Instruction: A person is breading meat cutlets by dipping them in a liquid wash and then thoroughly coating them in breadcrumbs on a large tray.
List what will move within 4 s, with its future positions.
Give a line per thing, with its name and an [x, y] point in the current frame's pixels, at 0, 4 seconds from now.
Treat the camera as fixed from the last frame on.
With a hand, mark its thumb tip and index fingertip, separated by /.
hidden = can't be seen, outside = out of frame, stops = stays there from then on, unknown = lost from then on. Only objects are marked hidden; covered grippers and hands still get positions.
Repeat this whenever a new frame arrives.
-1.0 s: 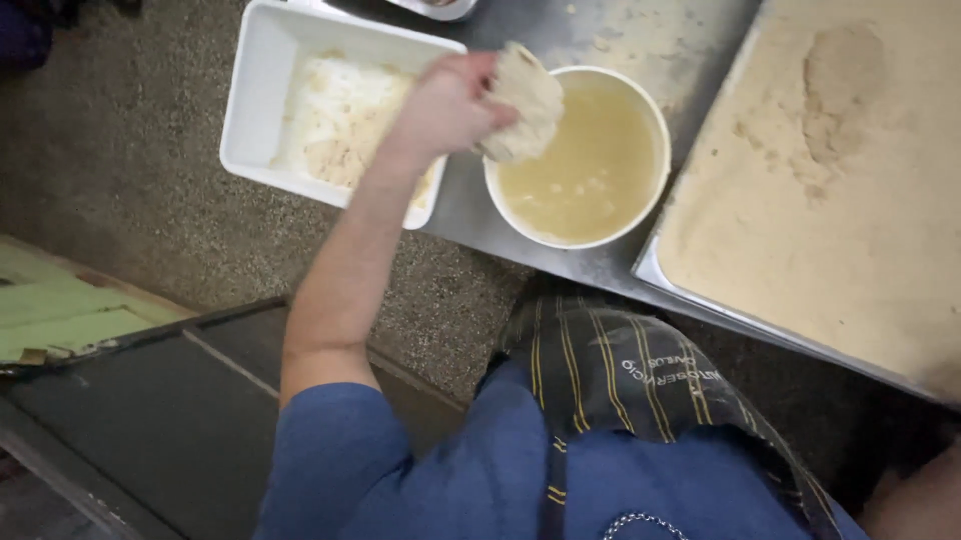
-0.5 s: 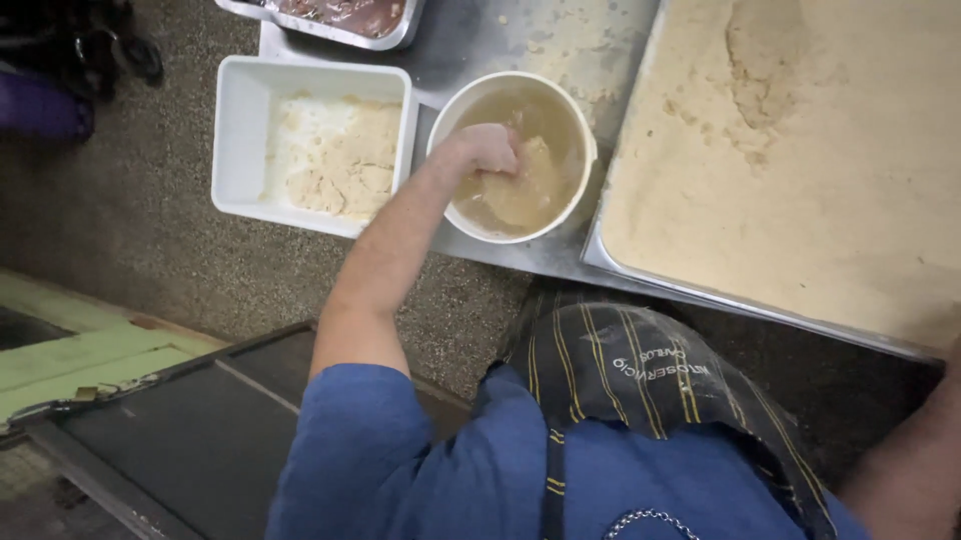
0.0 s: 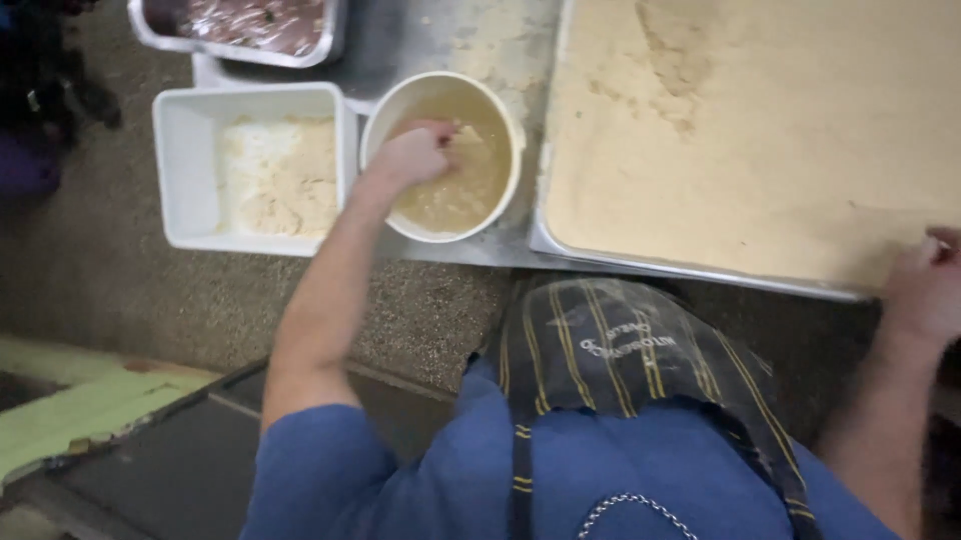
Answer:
breaded meat cutlet: [463, 156] [668, 165]
breaded meat cutlet: [293, 195] [444, 168]
right hand: [922, 241]/[929, 232] [863, 247]/[885, 228]

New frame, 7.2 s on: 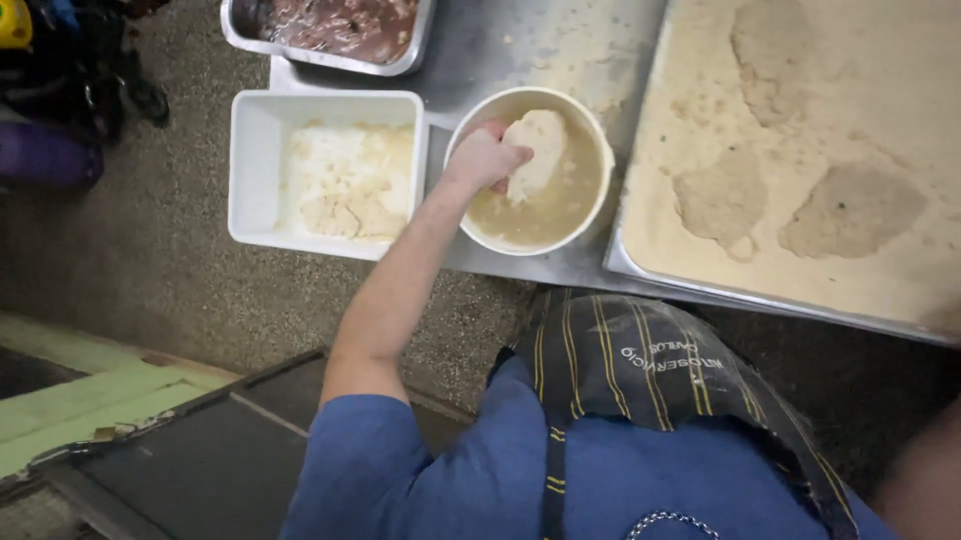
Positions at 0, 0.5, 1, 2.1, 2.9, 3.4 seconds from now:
breaded meat cutlet: [535, 153] [534, 176] [533, 161] [917, 50] stops
left hand: [529, 155]/[522, 145] [515, 171]/[514, 152] [520, 160]/[518, 147] [851, 55]/[843, 71] [863, 83]/[853, 86] [866, 82]/[866, 86]

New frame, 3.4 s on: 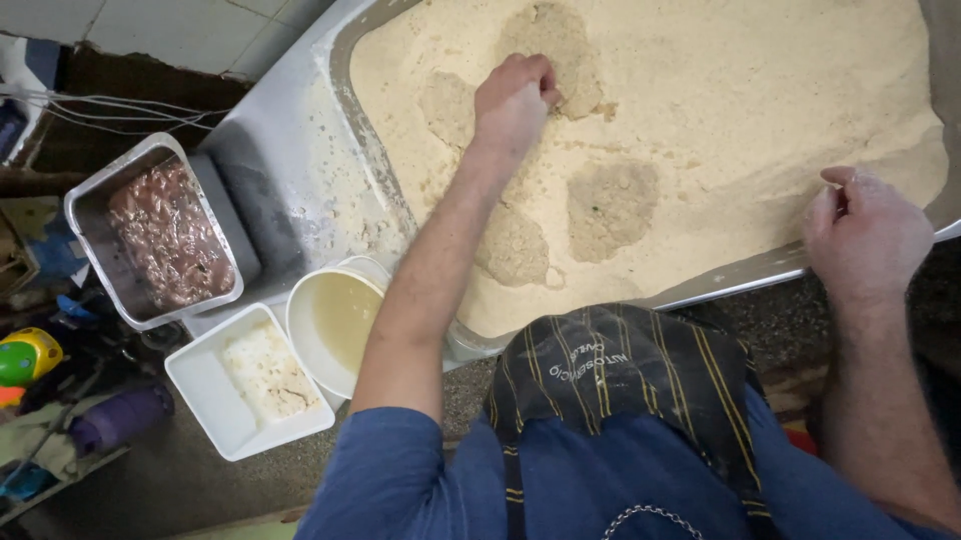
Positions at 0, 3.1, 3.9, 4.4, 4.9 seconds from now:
breaded meat cutlet: [285, 393] [204, 413] [374, 304] [366, 287] [290, 289]
left hand: [550, 93]/[549, 100] [204, 428]/[190, 416] [360, 303]/[362, 286] [374, 301]/[359, 287] [286, 312]/[280, 311]

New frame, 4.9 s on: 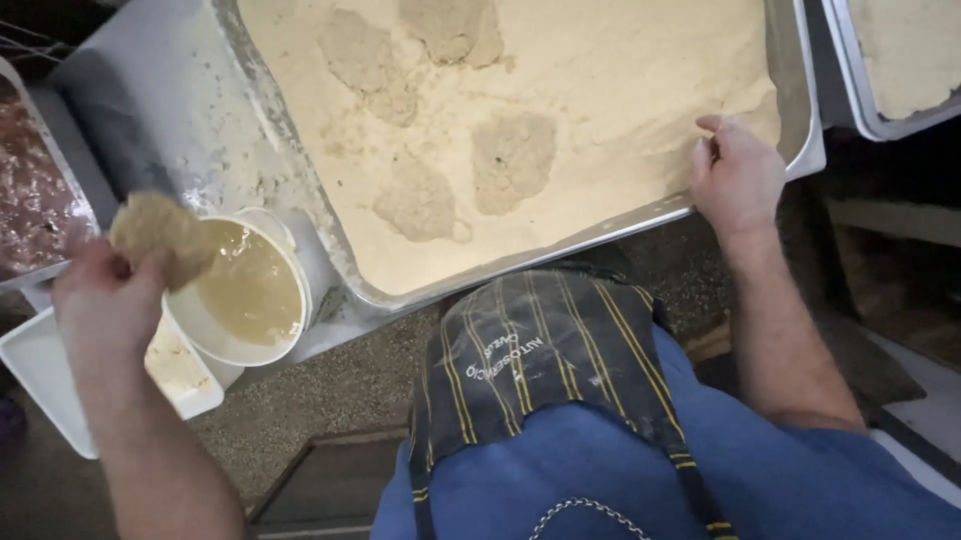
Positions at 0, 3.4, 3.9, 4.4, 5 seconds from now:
breaded meat cutlet: [162, 237] hidden hidden outside outside
breaded meat cutlet: hidden [81, 284] [298, 244] [236, 242] [576, 41]
left hand: [157, 262]/[149, 263] [91, 280]/[55, 262] [288, 234]/[285, 218] [239, 242]/[222, 226] [576, 55]/[583, 18]

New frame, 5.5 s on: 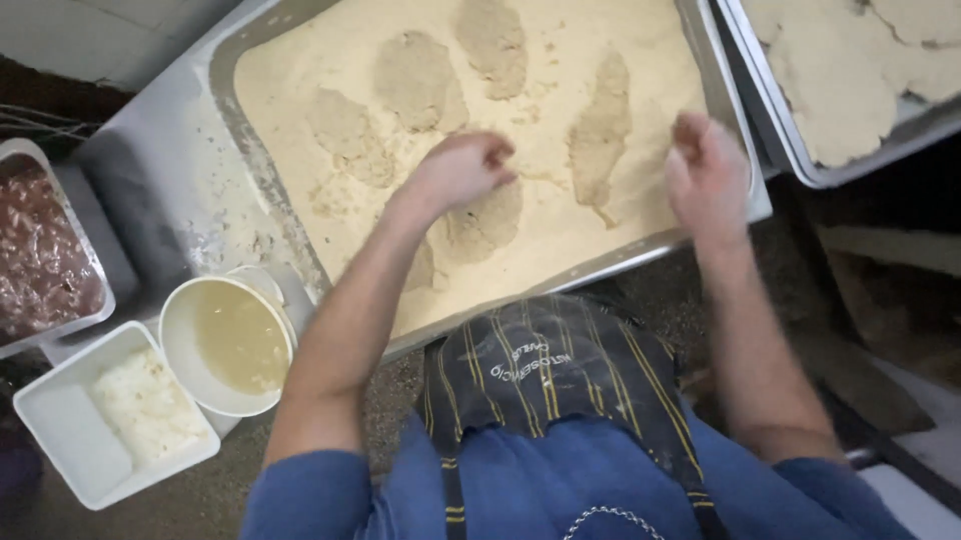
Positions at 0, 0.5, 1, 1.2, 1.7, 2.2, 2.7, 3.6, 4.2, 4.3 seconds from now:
breaded meat cutlet: [491, 44] [491, 44] [491, 44] [491, 44] [478, 27] [463, 12] [429, 16] [429, 16] hidden hidden
left hand: [509, 170]/[509, 152] [432, 160]/[441, 161] [491, 89]/[488, 91] [497, 68]/[497, 74] [485, 59]/[482, 59] [498, 69]/[499, 69] [530, 105]/[517, 60] [358, 204]/[325, 171] [352, 327]/[319, 313] [335, 341]/[304, 328]
right hand: [673, 148]/[677, 116] [585, 3]/outside [575, 72]/[563, 60] [546, 81]/[541, 73] [516, 62]/[522, 48] [521, 57]/[529, 56] [573, 38]/[569, 18] outside [406, 49]/outside [417, 10]/outside

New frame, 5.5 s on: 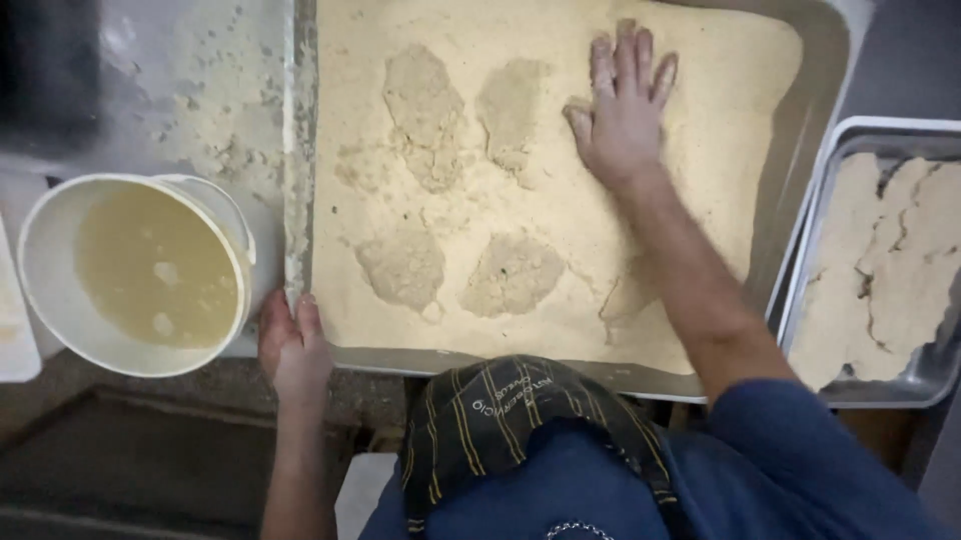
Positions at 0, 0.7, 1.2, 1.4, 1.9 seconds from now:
right hand: [588, 106]/[626, 39] [661, 146]/[661, 133] unknown

